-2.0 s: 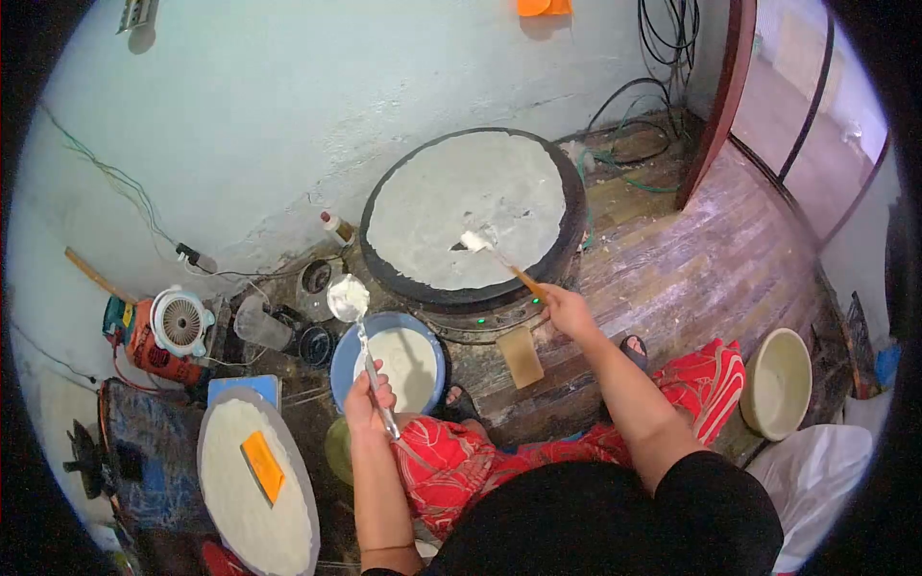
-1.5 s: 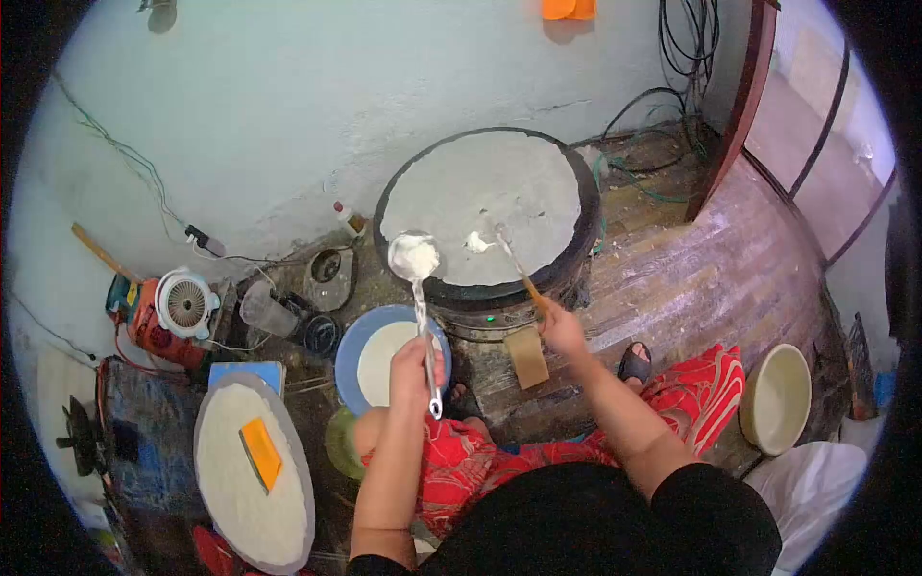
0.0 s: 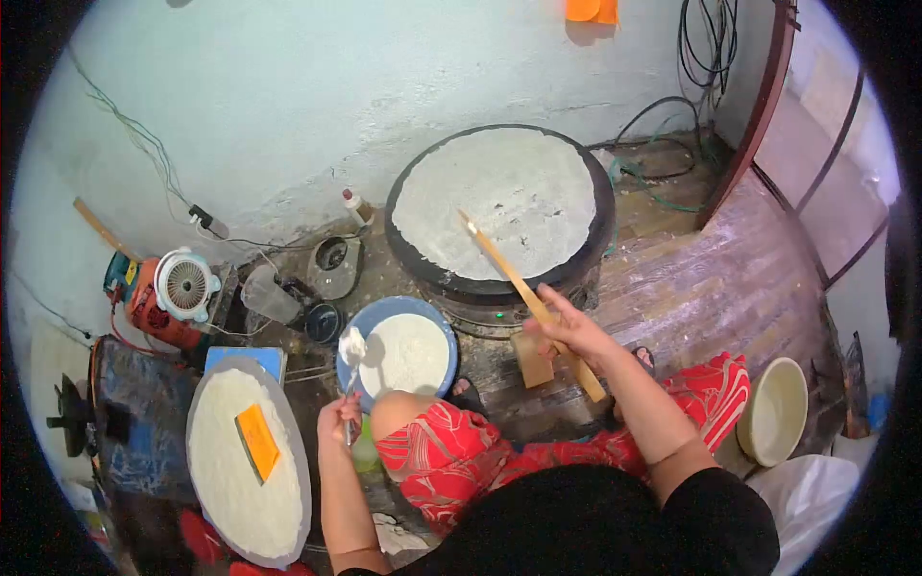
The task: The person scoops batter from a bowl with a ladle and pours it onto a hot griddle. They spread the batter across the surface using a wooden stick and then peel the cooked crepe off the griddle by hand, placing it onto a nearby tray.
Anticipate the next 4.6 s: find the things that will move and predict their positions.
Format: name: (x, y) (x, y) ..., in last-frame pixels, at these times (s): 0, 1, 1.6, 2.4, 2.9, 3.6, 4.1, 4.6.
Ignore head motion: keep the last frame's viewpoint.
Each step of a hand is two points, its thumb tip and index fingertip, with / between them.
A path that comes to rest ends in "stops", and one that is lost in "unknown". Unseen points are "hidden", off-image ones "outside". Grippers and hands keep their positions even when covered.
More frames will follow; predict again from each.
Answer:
metal ladle: (353, 373) (397, 383) stops
wooden spreading stick: (530, 300) (539, 270) (591, 281) (593, 287) (586, 263) (550, 274) (565, 278) (547, 297)
left hand: (347, 395)/(360, 392) (384, 405)/(386, 399) (396, 407)/(399, 402) (390, 434)/(394, 428) (372, 442)/(373, 434) (378, 438)/(358, 421) (388, 436)/(363, 420) unknown
right hand: (550, 322)/(540, 309) (558, 288)/(556, 272) (608, 305)/(600, 294) (598, 318)/(601, 297) (603, 297)/(600, 279) (570, 303)/(565, 288) (575, 302)/(568, 288) (564, 341)/(559, 317)

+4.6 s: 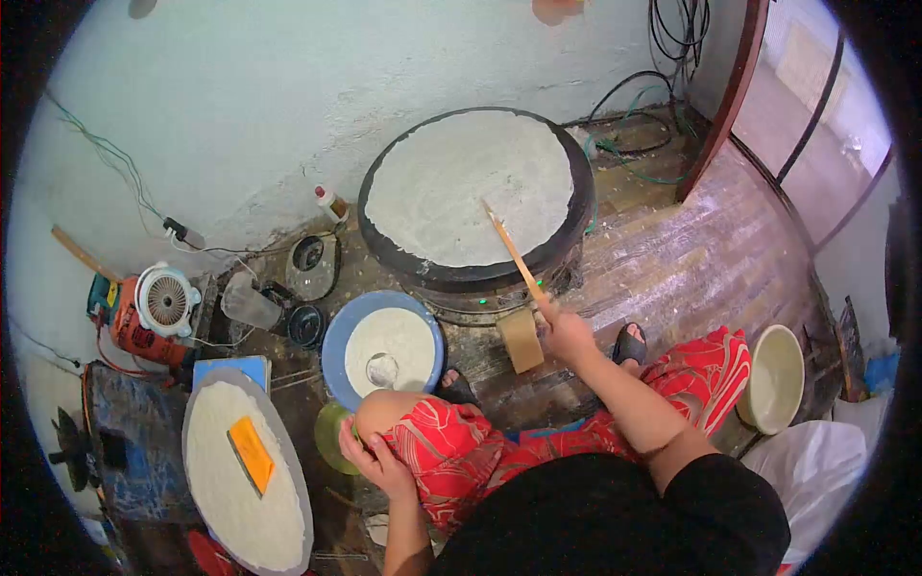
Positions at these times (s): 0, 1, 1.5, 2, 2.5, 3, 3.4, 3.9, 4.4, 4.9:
wooden spreading stick: (529, 279) (526, 279) (570, 257) (531, 235) (526, 204) (544, 227) (538, 227) (522, 245) (554, 242) (536, 268)
right hand: (550, 325)/(543, 299) (549, 313)/(544, 291) (585, 286)/(582, 268) (544, 253)/(538, 239) (538, 226)/(542, 221) (559, 242)/(549, 232) (554, 245)/(549, 232) (541, 278)/(541, 264) (579, 285)/(573, 257) (559, 310)/(557, 279)

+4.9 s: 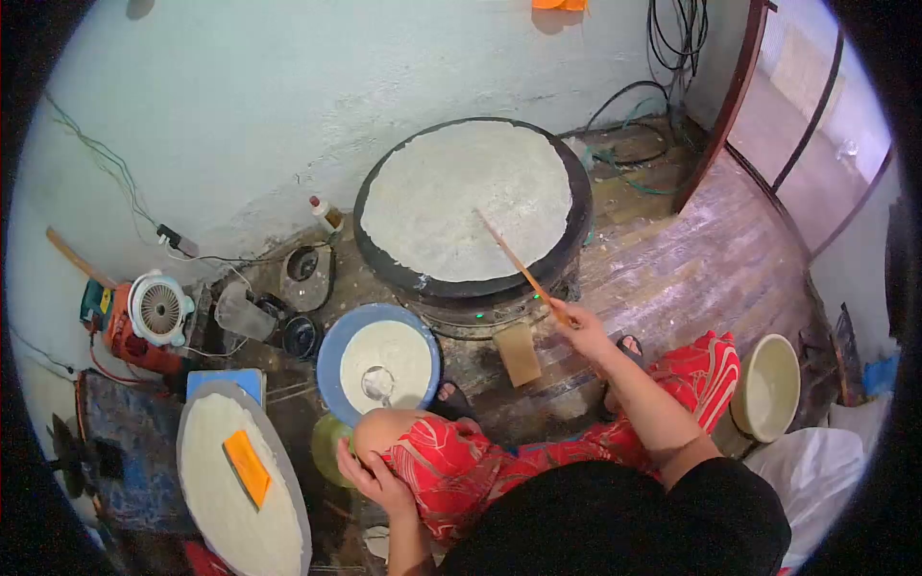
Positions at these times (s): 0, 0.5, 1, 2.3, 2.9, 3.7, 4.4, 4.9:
wooden spreading stick: (534, 284) (517, 281) (491, 283) (475, 249) (560, 253) (551, 235) (417, 354) (409, 361)
left hand: (373, 455)/(345, 443) (373, 457)/(344, 443) (371, 454)/(343, 442) (371, 449)/(343, 437) (371, 452)/(343, 440) (373, 451)/(344, 439) (373, 449)/(343, 439) (266, 458)/(238, 467)
right hand: (558, 326)/(555, 295) (552, 333)/(549, 308) (519, 328)/(515, 303) (494, 273)/(491, 262) (578, 289)/(572, 275) (564, 274)/(564, 253) (446, 396)/(429, 370) (531, 422)/(532, 418)

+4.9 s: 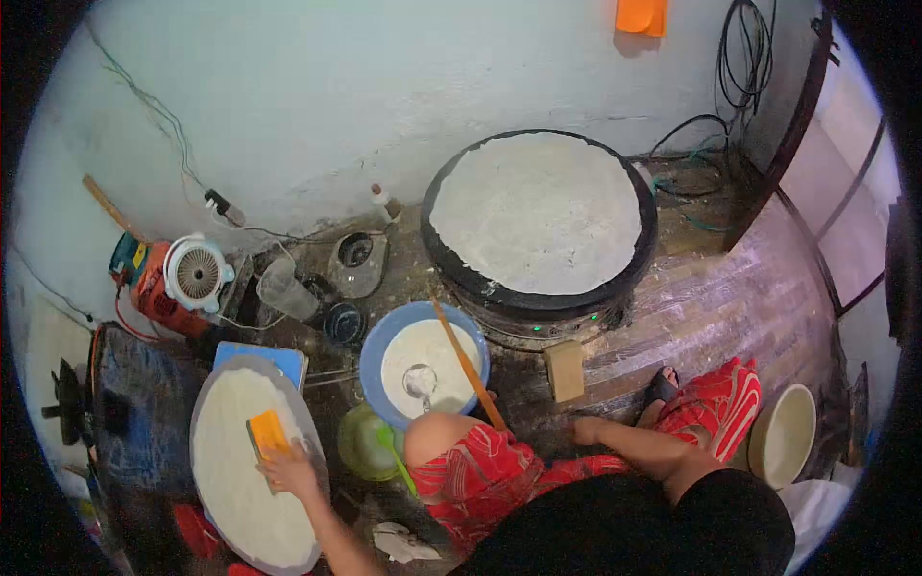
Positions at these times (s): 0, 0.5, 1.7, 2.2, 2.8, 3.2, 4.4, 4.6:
orange scraper: (268, 436) (260, 436) (667, 221) (627, 151) (521, 152) (442, 159) (658, 244) (589, 309)
left hand: (296, 443)/(264, 448) (272, 457)/(265, 459) (465, 416)/(442, 396) (476, 376)/(449, 356) unknown
right hand: (571, 439)/(571, 435) (567, 435)/(560, 428) (673, 215)/(690, 204) (636, 150)/(648, 142) unknown

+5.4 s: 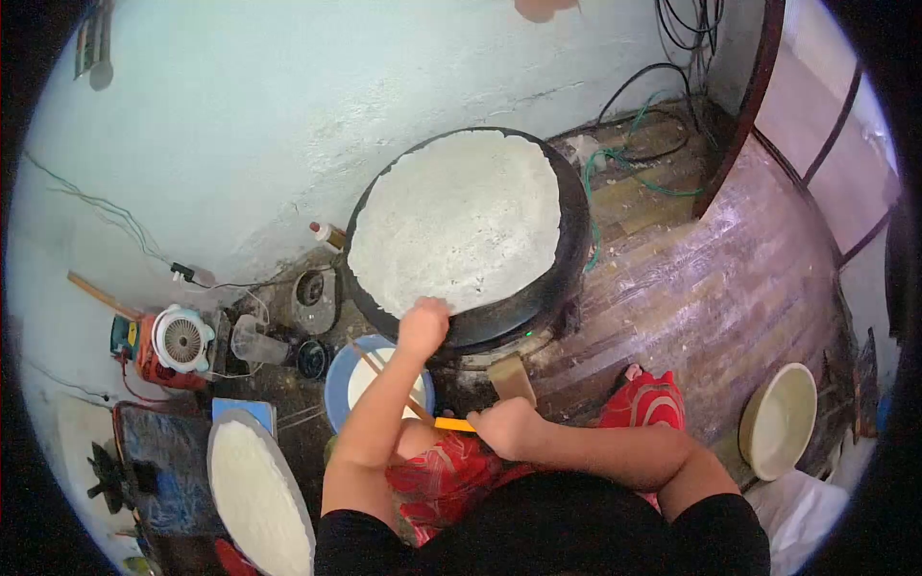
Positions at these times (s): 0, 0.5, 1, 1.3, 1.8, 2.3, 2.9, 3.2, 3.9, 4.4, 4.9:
orange scraper: (457, 425) (455, 422) (456, 425) (455, 430) (460, 425) (462, 426) (462, 411) (482, 429) (335, 337) (236, 497) (297, 506)
large thin crepe: (455, 223) (459, 185) (461, 240) (464, 242) (464, 242) (464, 242) (458, 242) (414, 280) (273, 389) (186, 500) (263, 506)
left hand: (444, 319)/(444, 316) (411, 235)/(408, 231) (430, 346)/(435, 329) (469, 308)/(479, 287) (483, 289)/(494, 270) (431, 304)/(409, 284) (397, 317)/(396, 326) (309, 282)/(301, 284) (169, 376)/(169, 369) (157, 558)/(147, 548) (294, 575)/(284, 567)
right hand: (484, 429)/(484, 422) (485, 427)/(485, 419) (490, 432)/(488, 423) (483, 437)/(485, 431) (491, 436)/(489, 429) (491, 434)/(490, 429) (497, 414)/(497, 404) (492, 380)/(491, 364) (317, 275)/(297, 264) (209, 444)/(185, 448) (265, 469)/(247, 452)

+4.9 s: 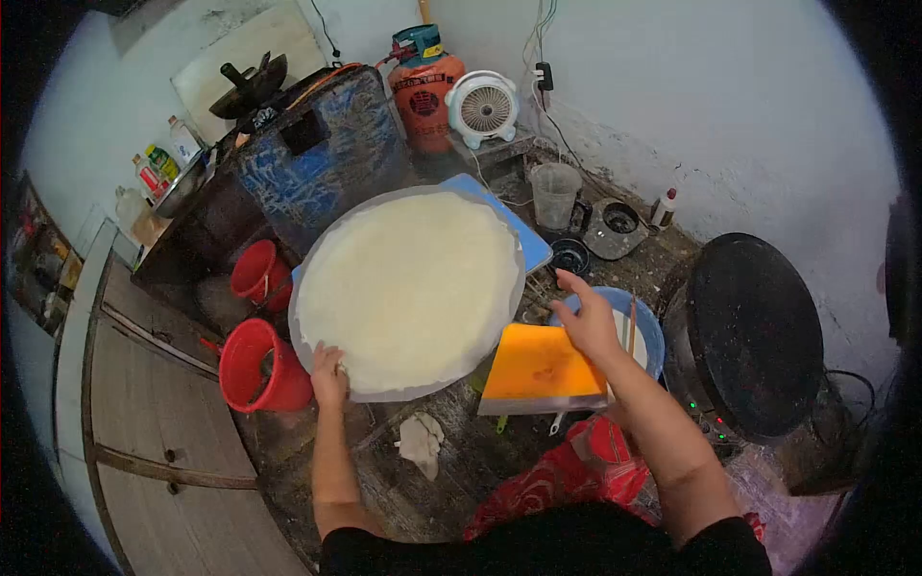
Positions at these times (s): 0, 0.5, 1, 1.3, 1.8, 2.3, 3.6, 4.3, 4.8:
wooden spreading stick: (631, 331) (631, 331) (631, 331) (631, 331) (631, 331) (631, 331) (631, 331) (649, 345) (747, 394)
orange scraper: (543, 369) (537, 383) (530, 337) (463, 284) (448, 285) stops
left hand: (338, 369)/(342, 354) (366, 348)/(355, 326) (516, 387)/(519, 374) (447, 315)/(451, 312) (441, 309)/(442, 307) (456, 347)/(453, 338) (624, 476)/(632, 442) (617, 474)/(621, 436) (625, 479)/(637, 443)
right hand: (559, 306)/(564, 274) (563, 349)/(545, 360) (566, 345)/(551, 343) (564, 349)/(555, 351) (566, 346)/(554, 354) (568, 356)/(562, 354) (638, 452)/(648, 446) (636, 426)/(638, 414) (739, 432)/(752, 414)

